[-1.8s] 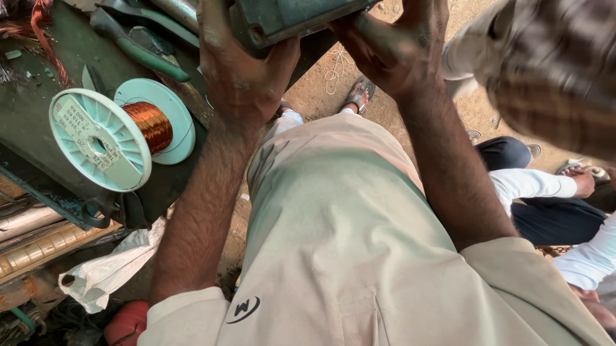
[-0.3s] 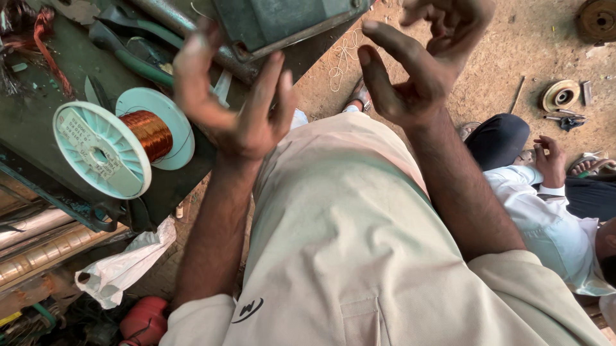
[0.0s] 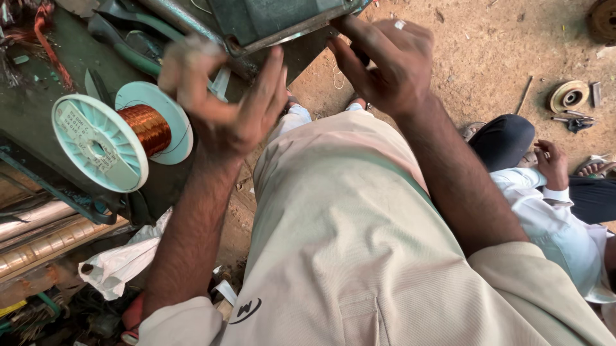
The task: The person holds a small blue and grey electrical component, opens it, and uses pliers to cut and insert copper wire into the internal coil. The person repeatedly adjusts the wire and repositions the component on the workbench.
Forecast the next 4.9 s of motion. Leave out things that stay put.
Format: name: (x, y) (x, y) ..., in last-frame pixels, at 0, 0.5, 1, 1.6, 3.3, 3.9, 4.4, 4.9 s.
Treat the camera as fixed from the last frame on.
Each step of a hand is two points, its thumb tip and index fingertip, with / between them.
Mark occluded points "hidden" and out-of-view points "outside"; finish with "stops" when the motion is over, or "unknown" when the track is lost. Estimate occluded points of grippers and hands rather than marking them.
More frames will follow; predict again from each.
blue and grey electric motor housing: (284, 17) (286, 18) (285, 19) (284, 16) (280, 26) (279, 23) (272, 27) (271, 25)
left hand: (276, 70)/(275, 55) (270, 44)/(283, 21) (268, 29)/(269, 26) (282, 17)/(278, 19) (288, 36)/(254, 20) (283, 40)/(258, 15) (285, 47)/(258, 26) (295, 35)/(244, 24)
right hand: (334, 41)/(337, 20) (329, 21)/(332, 16) (334, 15)/(336, 16) (325, 20)/(338, 25) (326, 19)/outside (338, 19)/outside (341, 27)/(357, 6) (326, 21)/outside

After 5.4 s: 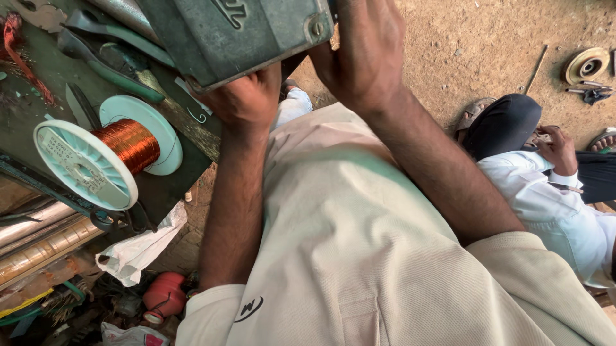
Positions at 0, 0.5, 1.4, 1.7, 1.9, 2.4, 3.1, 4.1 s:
blue and grey electric motor housing: (236, 32) (247, 31) outside outside outside outside outside outside
left hand: (264, 42)/(210, 39) (257, 66)/(249, 62) (274, 39)/(264, 21) (274, 35)/(256, 14) (278, 34)/(248, 8) (277, 32)/(261, 15) (277, 33)/(263, 16) (273, 39)/(257, 20)
right hand: (316, 25)/outside (335, 56)/(343, 40) (305, 18)/(326, 10) (303, 19)/(319, 11) (300, 22)/(317, 12) (306, 28)/(313, 7) (305, 24)/(314, 16) (307, 22)/(312, 16)

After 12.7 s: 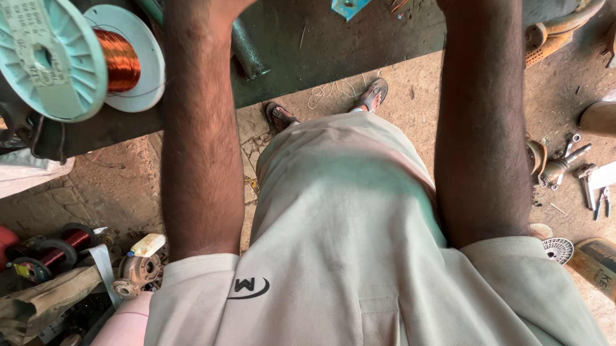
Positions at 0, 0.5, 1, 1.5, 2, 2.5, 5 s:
blue and grey electric motor housing: hidden hidden (293, 6) outside outside outside hidden

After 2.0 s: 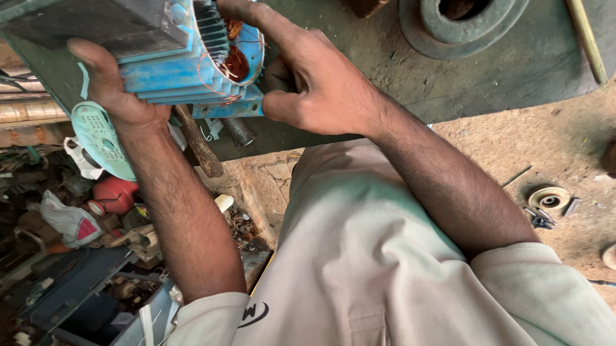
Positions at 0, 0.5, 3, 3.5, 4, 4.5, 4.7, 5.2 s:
blue and grey electric motor housing: (164, 48) (173, 52) hidden (299, 101) (289, 102) (255, 127) (255, 127) (250, 125)
left hand: (81, 59)/(105, 3) (107, 62)/(123, 0) unknown
right hand: (277, 100)/(230, 7) (269, 98)/(215, 8) unknown

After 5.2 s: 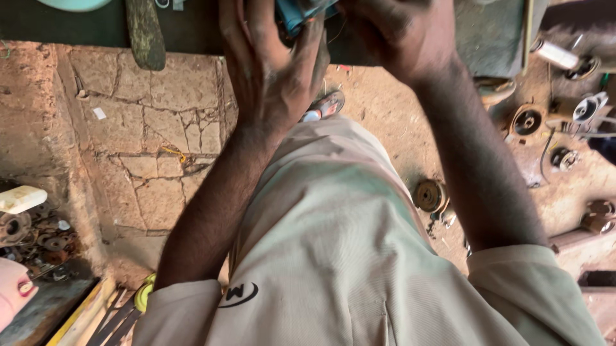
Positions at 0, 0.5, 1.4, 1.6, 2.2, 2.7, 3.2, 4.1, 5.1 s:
blue and grey electric motor housing: (306, 12) (306, 24) (329, 29) (335, 31) outside (339, 22) (339, 22) (356, 13) (351, 13)
left hand: (305, 41)/(312, 4) (309, 38)/(319, 3) (319, 46)/(322, 16) (320, 49)/(324, 31) (344, 21)/outside (309, 59)/(332, 27) (311, 84)/(310, 74) (332, 52)/(344, 22) (327, 32)/(333, 11)
right hand: (359, 16)/(355, 6) (384, 21)/(387, 28) outside (396, 1)/outside (400, 11)/outside (382, 71)/(384, 57) (396, 67)/(398, 58) (397, 33)/(401, 7) (402, 4)/outside

